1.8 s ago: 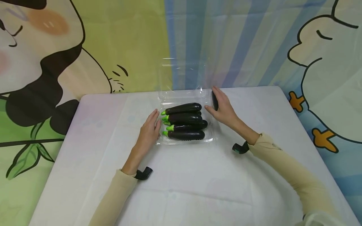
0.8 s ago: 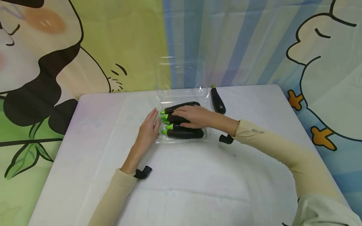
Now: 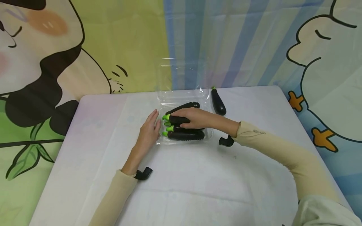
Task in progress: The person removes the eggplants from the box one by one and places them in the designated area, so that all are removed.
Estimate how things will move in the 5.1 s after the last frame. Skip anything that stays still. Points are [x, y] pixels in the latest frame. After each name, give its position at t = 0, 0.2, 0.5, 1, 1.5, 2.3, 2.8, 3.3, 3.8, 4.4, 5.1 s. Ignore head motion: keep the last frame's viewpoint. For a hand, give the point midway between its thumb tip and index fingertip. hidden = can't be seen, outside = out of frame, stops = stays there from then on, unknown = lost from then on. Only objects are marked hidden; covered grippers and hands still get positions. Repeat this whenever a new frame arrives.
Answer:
dark purple eggplant with green stem: [183, 120] [186, 118] [197, 112] [216, 105] [228, 105] [236, 102] [234, 99] [231, 99] stops
right hand: [174, 121] [179, 119] [192, 113] [214, 104] [226, 99] [235, 94] [233, 96] [229, 95] [228, 96] [226, 83] [180, 105]

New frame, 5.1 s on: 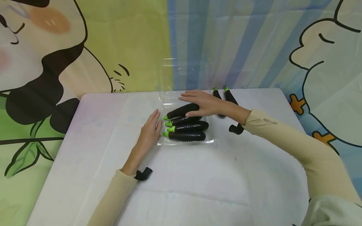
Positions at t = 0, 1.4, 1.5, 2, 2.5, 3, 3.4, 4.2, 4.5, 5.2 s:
dark purple eggplant with green stem: [183, 110] [188, 103] [190, 104] [198, 103] [223, 98] [237, 97] [243, 95] [244, 99] [247, 98] [251, 100]
right hand: [182, 106] [188, 103] [191, 104] [198, 104] [227, 95] [237, 95] [244, 92] [248, 94] [252, 93] [252, 96]

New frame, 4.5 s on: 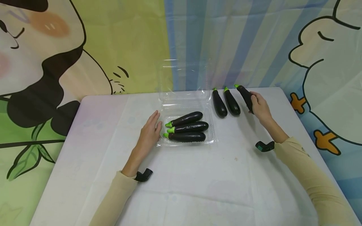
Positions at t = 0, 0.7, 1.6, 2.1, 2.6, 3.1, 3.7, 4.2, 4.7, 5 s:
right hand: [251, 92] [252, 96] [245, 96] [242, 96] [242, 97] [243, 96] [212, 116] [193, 132] [182, 135] [181, 136]

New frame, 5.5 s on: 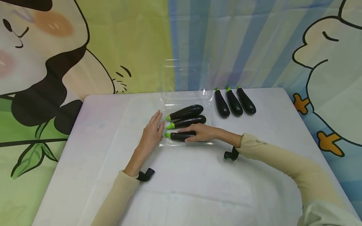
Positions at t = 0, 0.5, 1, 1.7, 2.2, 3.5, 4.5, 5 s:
dark purple eggplant with green stem: [187, 136] [189, 127] [201, 120] [212, 118] [229, 119] [227, 136] stops
right hand: [180, 137] [185, 128] [199, 120] [210, 117] [228, 118] [224, 133] [224, 132] [227, 130]

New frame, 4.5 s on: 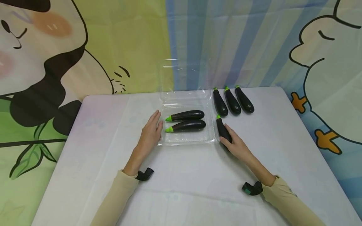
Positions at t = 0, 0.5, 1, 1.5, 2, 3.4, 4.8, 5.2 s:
dark purple eggplant with green stem: [187, 126] [187, 126] [187, 126] [187, 126] [187, 126] [185, 130] [198, 123] [206, 121]
right hand: [222, 131] [226, 129] [232, 119] [215, 126] [196, 131] [181, 131] [195, 123] [203, 121]

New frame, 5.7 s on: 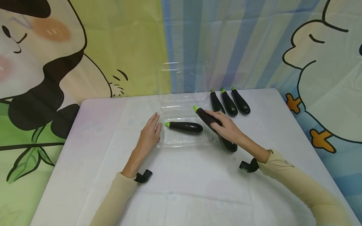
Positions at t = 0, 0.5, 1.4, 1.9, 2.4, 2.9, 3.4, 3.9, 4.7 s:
dark purple eggplant with green stem: [209, 120] [217, 114] [234, 117] [238, 127] stops
right hand: [208, 116] [215, 114] [233, 117] [238, 126] stops

